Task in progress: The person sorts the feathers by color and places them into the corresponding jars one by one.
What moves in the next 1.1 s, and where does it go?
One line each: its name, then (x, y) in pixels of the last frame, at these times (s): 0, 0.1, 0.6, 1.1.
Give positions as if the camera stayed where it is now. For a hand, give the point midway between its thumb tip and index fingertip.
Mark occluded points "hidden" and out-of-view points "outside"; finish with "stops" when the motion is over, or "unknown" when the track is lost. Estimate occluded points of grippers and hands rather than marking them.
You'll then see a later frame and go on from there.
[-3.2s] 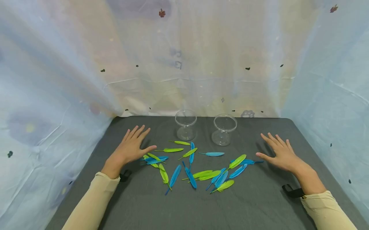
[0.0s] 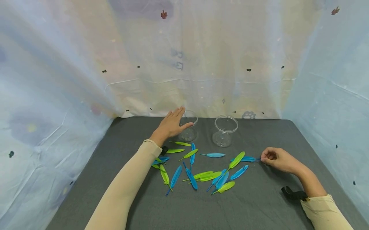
blue feather: (248, 159) (249, 156) (244, 144) (236, 132)
right hand: (260, 161) (260, 158) (260, 146) (253, 132)

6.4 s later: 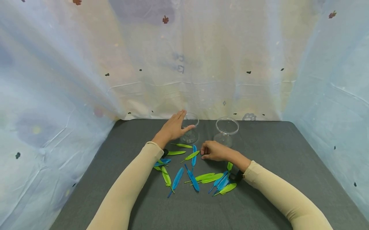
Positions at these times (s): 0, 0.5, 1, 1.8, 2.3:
right hand: (200, 158) (201, 159) (200, 155) (200, 146) (202, 139)

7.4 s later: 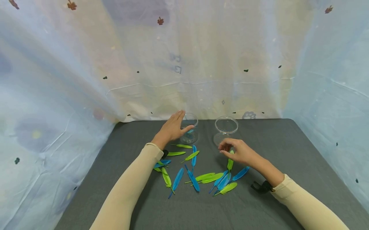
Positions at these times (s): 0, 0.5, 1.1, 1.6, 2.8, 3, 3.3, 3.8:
blue feather: (240, 174) (240, 174) (240, 174) (238, 176) (241, 160) (242, 156) (237, 148) (224, 139)
right hand: (218, 152) (226, 170) (229, 181) (229, 183) (226, 163) (226, 159) (226, 150) (223, 136)

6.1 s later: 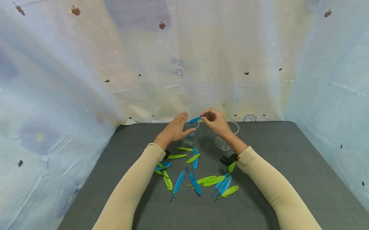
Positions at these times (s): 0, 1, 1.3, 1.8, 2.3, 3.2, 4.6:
blue feather: (194, 120) (191, 129) (192, 134) stops
right hand: (199, 117) (193, 119) (194, 120) (198, 126) (199, 144) (209, 186) (209, 191)

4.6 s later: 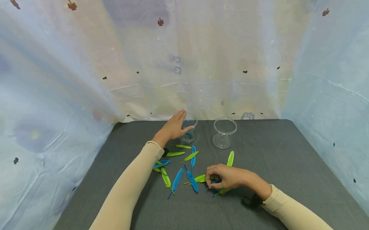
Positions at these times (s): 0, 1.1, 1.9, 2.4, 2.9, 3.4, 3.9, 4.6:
blue feather: (214, 183) (216, 160) (208, 145) (207, 133) (204, 121) (200, 115) (195, 114) (190, 118)
right hand: (207, 188) (209, 155) (212, 139) (211, 127) (210, 115) (205, 108) (198, 106) (192, 110)

